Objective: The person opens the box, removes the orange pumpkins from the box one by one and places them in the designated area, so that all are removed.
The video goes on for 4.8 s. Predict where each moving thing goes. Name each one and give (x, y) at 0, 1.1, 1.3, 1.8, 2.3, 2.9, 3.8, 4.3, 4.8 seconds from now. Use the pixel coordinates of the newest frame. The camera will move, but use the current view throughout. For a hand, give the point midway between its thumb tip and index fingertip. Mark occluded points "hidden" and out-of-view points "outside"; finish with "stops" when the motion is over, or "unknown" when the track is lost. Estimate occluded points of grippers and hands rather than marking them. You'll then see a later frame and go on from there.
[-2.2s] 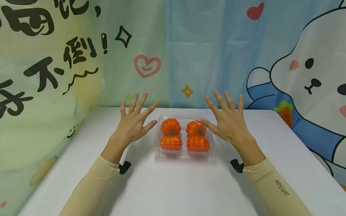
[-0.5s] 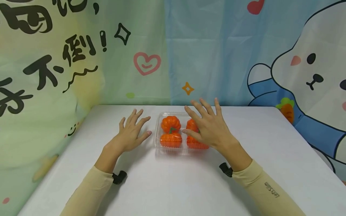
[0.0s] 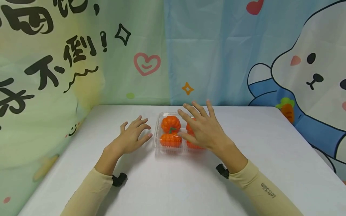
left hand: (156, 132) (156, 140) (156, 141) stops
right hand: (183, 122) (170, 134) (167, 137) (164, 142) (161, 145) (160, 145) (162, 140) (164, 138) (170, 139)

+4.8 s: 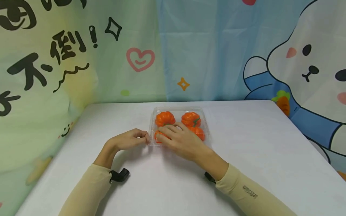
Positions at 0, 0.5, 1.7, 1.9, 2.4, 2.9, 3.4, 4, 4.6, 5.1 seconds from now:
left hand: (153, 142) (152, 142) (156, 143) (154, 144) (151, 141) (152, 145) (151, 145) (151, 145) (149, 147) (148, 148)
right hand: (166, 137) (180, 135) (197, 136) (197, 133) (203, 127) (202, 110) (205, 100) (205, 103) (202, 108) (200, 111)

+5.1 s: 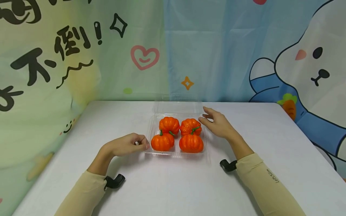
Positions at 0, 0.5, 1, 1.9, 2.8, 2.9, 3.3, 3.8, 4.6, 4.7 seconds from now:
small orange pumpkin: (191, 143) (191, 143) (191, 143) (191, 149) (190, 148) (190, 147) (188, 144) (192, 138) (206, 121) (208, 120)
right hand: (205, 113) (202, 116) (196, 127) (192, 141) (189, 142) (189, 142) (191, 141) (195, 136) (208, 124) (209, 123)

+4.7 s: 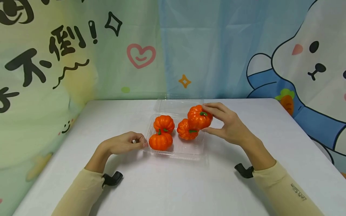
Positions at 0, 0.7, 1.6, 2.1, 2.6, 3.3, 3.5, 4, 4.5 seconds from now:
small orange pumpkin: (200, 117) (209, 114) (215, 110) (214, 107) stops
right hand: (206, 120) (214, 116) (219, 111) (218, 108) stops

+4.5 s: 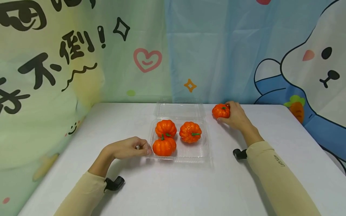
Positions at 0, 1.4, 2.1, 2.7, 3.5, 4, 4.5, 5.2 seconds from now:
right hand: (225, 112) (218, 110) (206, 118) (200, 126) (196, 133) (194, 135) (192, 136) (194, 132)

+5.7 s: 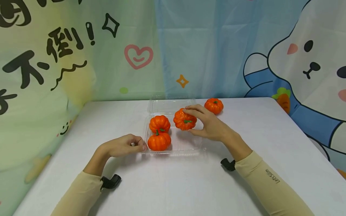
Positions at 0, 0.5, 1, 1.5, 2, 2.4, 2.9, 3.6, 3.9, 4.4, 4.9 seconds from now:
small orange pumpkin: (185, 119) (191, 114) (201, 107) (211, 106) (219, 107) (223, 110) (229, 111) (230, 115) stops
right hand: (190, 121) (196, 116) (206, 109) (215, 107) (222, 108) (226, 110) (233, 111) (234, 113) (234, 113) (235, 113) (234, 110)

